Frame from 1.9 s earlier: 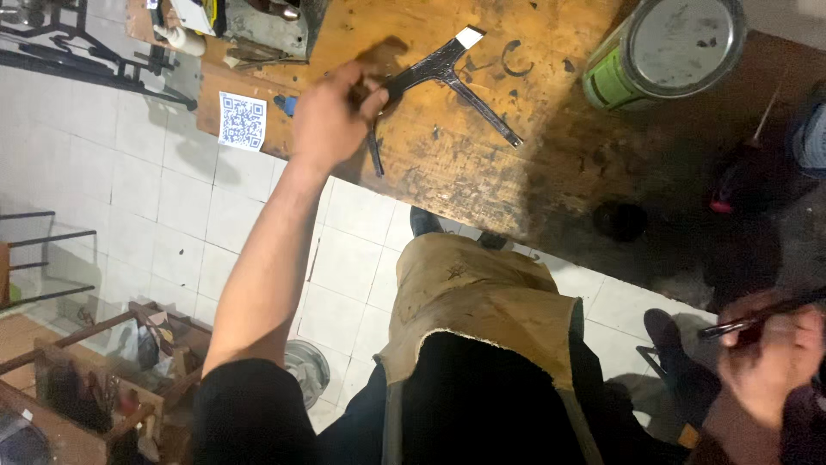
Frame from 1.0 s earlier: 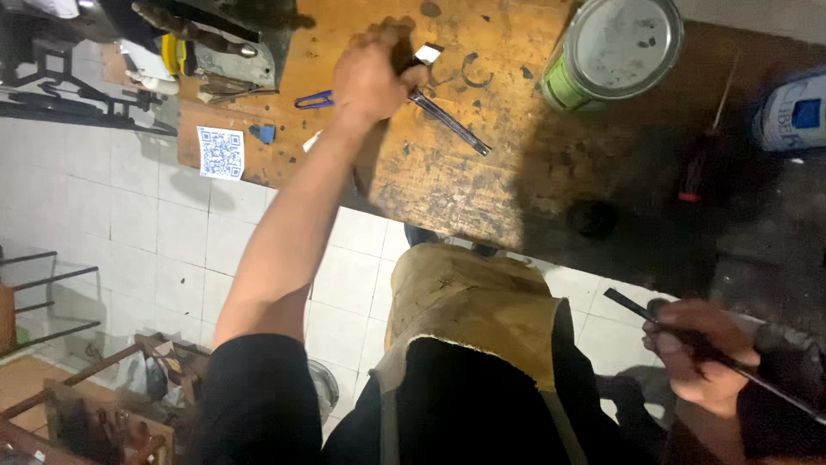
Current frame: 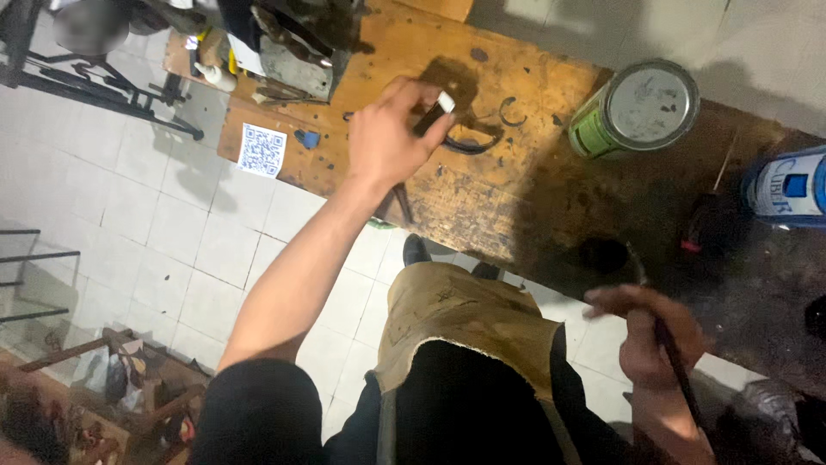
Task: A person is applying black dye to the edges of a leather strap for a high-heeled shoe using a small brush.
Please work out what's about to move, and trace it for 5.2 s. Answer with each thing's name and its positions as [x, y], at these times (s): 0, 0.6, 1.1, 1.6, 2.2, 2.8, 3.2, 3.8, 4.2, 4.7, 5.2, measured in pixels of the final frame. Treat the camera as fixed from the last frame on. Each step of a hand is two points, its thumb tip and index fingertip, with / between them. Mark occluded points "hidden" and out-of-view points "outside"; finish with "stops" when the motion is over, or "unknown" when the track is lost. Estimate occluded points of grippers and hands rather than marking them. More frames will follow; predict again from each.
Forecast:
black leather shoe strap with buckle: [423, 132] [304, 204] [230, 197] [224, 188] [229, 186] [205, 240] [214, 240] [246, 210] [249, 218] [254, 220] [284, 208]
long black paintbrush: [669, 346] [431, 268] [359, 245] [305, 201] [294, 206] [283, 229] [292, 225] [371, 203] [360, 225] [397, 251] [628, 341]
left hand: [452, 114]/[435, 101] [303, 187]/[282, 151] [223, 184]/[202, 150] [191, 190]/[173, 150] [195, 219]/[150, 151] [184, 241]/[192, 230] [180, 235]/[208, 230] [219, 215]/[215, 204] [231, 226]/[222, 209] [257, 223]/[249, 209] [292, 191]/[287, 182]
right hand: [642, 300]/[621, 293] [375, 296]/[382, 207] [307, 225]/[312, 186] [259, 222]/[261, 165] [251, 204]/[245, 169] [232, 221]/[210, 214] [244, 225]/[225, 220] [329, 210]/[311, 184] [295, 234]/[309, 170] [349, 242]/[346, 185] [601, 316]/[599, 311]

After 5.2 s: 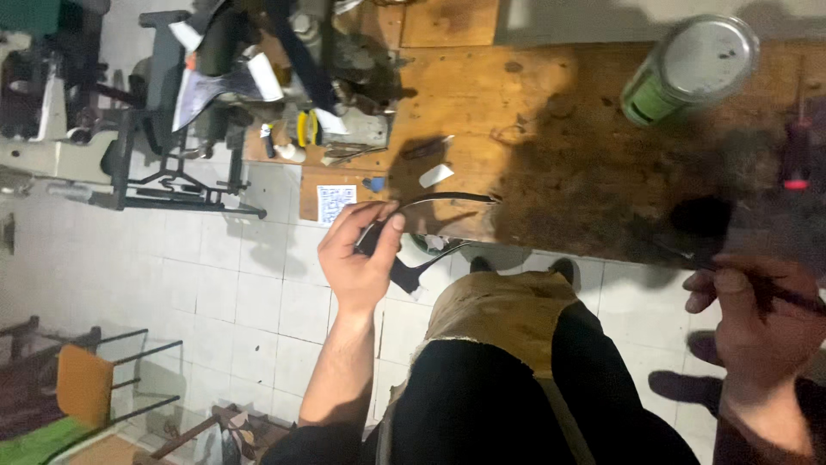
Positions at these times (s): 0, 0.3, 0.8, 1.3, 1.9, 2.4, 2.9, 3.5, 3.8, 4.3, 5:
black leather shoe strap with buckle: [394, 232] [406, 221] [427, 237] [437, 243] [443, 230] [475, 227] [479, 233] [481, 226] [488, 225] stops
long black paintbrush: [768, 284] outside [808, 269] [784, 246] outside [713, 306] [656, 273] [662, 273] [656, 270] [661, 263] [679, 262]
left hand: [398, 216]/[391, 209] [405, 212]/[401, 206] [426, 212]/[416, 211] [435, 218]/[424, 213] [451, 217]/[444, 211] [481, 226]/[470, 219] [484, 233]/[474, 227] [486, 228]/[481, 225] [491, 227]/[484, 224] stops
right hand: [725, 267]/[722, 262] [802, 292]/[792, 290] [755, 242]/[752, 240] [731, 225]/[733, 221] [756, 234]/[751, 235] [681, 287]/[656, 295] [574, 262]/[576, 249] [580, 265]/[585, 248] [568, 257]/[570, 246] [579, 247]/[574, 246] [599, 246]/[596, 239]

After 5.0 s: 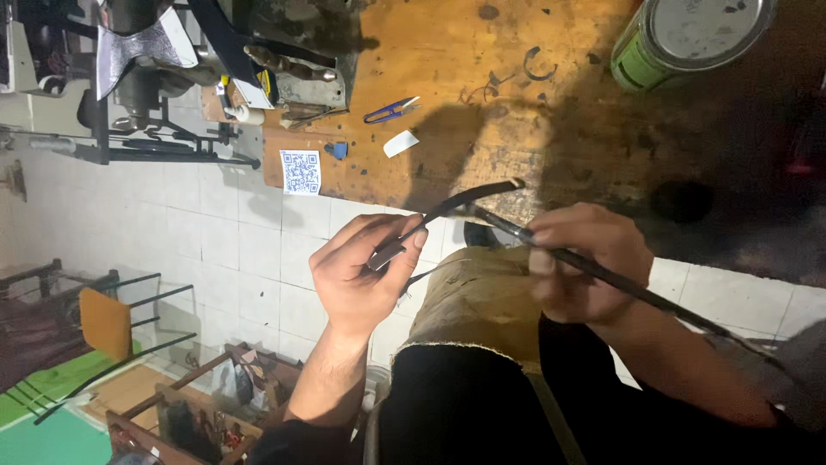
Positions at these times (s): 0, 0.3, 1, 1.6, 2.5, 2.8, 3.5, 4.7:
black leather shoe strap with buckle: [418, 225] [421, 224] [387, 231] [311, 316] [279, 372] [312, 317] [282, 391] [274, 449]
long black paintbrush: [619, 283] [626, 290] [533, 229] [403, 243] [245, 354] [436, 423] outside outside
left hand: [421, 229]/[415, 227] [422, 230]/[415, 228] [388, 236]/[381, 232] [174, 392]/[297, 279] [303, 305]/[322, 277] [287, 262]/[293, 256] [210, 340]/[220, 299] [220, 393]/[233, 364]
right hand: [535, 257]/[535, 247] [525, 277]/[528, 249] [477, 242]/[493, 195] [372, 282]/[350, 257] [246, 384]/[227, 359] outside/[375, 342] outside [363, 453]/[346, 451]

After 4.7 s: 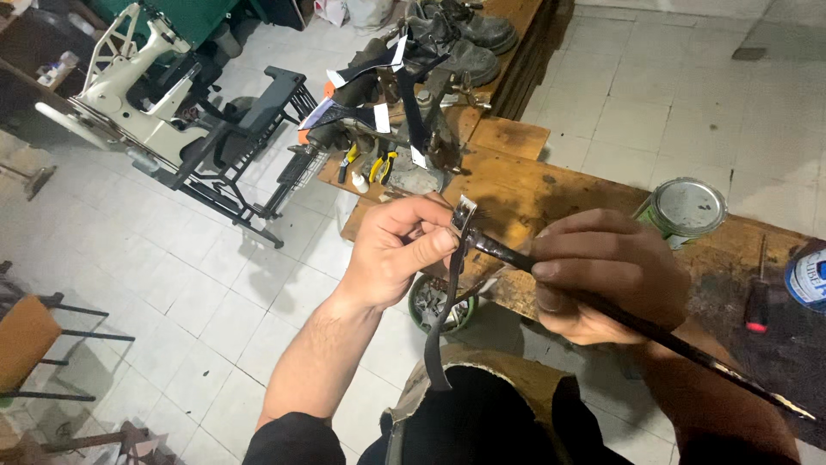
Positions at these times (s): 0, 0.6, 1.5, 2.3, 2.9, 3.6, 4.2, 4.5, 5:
black leather shoe strap with buckle: [448, 304] [453, 302] [462, 297] [471, 286] [470, 283] [469, 281] [486, 269] [494, 264] [524, 258]
long black paintbrush: [632, 323] [647, 331] [641, 346] [637, 349] [613, 356] [604, 362] [660, 259] [646, 205] [679, 168]
left hand: [452, 238]/[454, 234] [460, 239]/[459, 235] [464, 229]/[462, 219] [471, 218]/[468, 205] [462, 206]/[465, 197] [462, 204]/[464, 196] [479, 211]/[474, 199] [488, 202]/[484, 196] [502, 190]/[496, 183]
right hand: [537, 291]/[543, 269] [546, 298]/[549, 276] [547, 307]/[544, 288] [536, 296]/[540, 288] [532, 310]/[525, 307] [522, 326]/[518, 323] [590, 229]/[593, 203] [517, 200]/[545, 148] [518, 176]/[548, 129]

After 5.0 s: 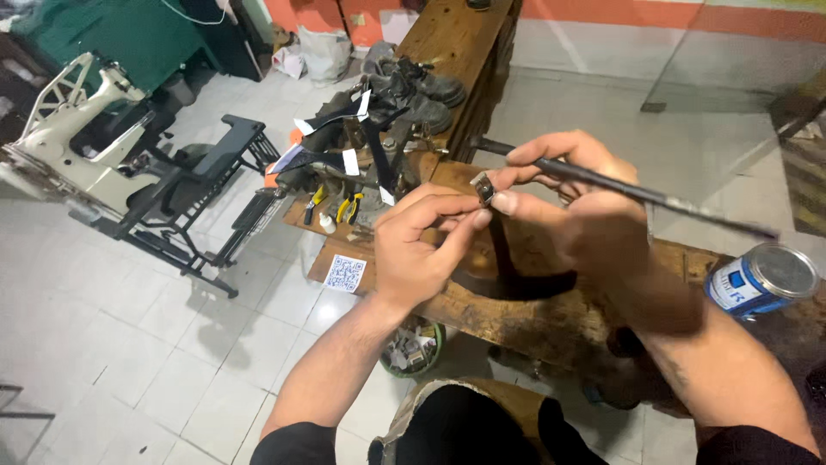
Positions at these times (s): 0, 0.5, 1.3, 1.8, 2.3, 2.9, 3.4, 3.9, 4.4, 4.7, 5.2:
black leather shoe strap with buckle: [507, 271] [528, 285] [582, 250] [586, 234] [595, 234] [587, 245] [598, 240] [604, 245] [618, 214] [614, 233] [628, 205]
long black paintbrush: [622, 189] [632, 132] [691, 315] [655, 317] [666, 320] [663, 311] [671, 301] [670, 305] [670, 328] [655, 319] [626, 312]
left hand: [484, 213]/[478, 208] [488, 173]/[519, 168] [507, 147]/[517, 127] [520, 155]/[526, 135] [518, 151]/[529, 143] [520, 161]/[527, 150] [517, 160]/[533, 153] [532, 166]/[535, 156] [530, 157]/[525, 145] [544, 154]/[531, 147] [542, 143]/[527, 145]
right hand: [496, 201]/[517, 162] [510, 186]/[515, 138] [613, 256]/[609, 231] [565, 250]/[554, 233] [571, 255]/[576, 230] [572, 242]/[562, 234] [581, 247]/[576, 229] [595, 252]/[587, 246] [591, 253]/[587, 252] [580, 240]/[575, 238] [576, 243]/[581, 246]

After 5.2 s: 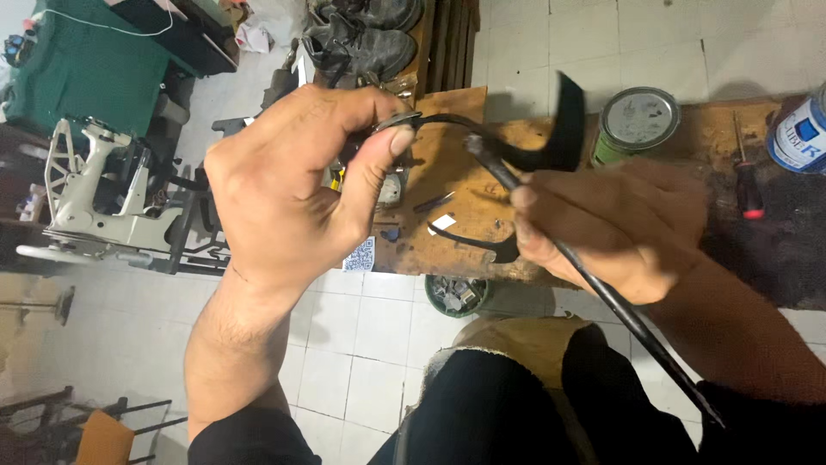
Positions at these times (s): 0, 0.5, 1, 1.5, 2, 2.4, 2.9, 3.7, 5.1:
black leather shoe strap with buckle: [545, 159] [539, 158] [538, 152] [539, 164] [545, 151] [533, 148] [544, 132] [533, 104] [510, 90]
long black paintbrush: [594, 282] [594, 281] [570, 283] [569, 289] [559, 284] [551, 274] [559, 272] [562, 247] [542, 230]
left hand: [396, 119]/[389, 121] [406, 118]/[394, 123] [399, 124]/[387, 127] [406, 130]/[392, 134] [415, 136]/[399, 142] [419, 145]/[403, 147] [412, 146]/[394, 144] [403, 141]/[381, 135] [392, 149]/[368, 137]
right hand: [517, 206]/[523, 210] [535, 215]/[530, 203] [537, 221]/[524, 206] [528, 226]/[523, 212] [524, 224]/[517, 211] [504, 226]/[508, 209] [520, 218]/[522, 201] [536, 175]/[533, 176] [507, 163]/[510, 158]

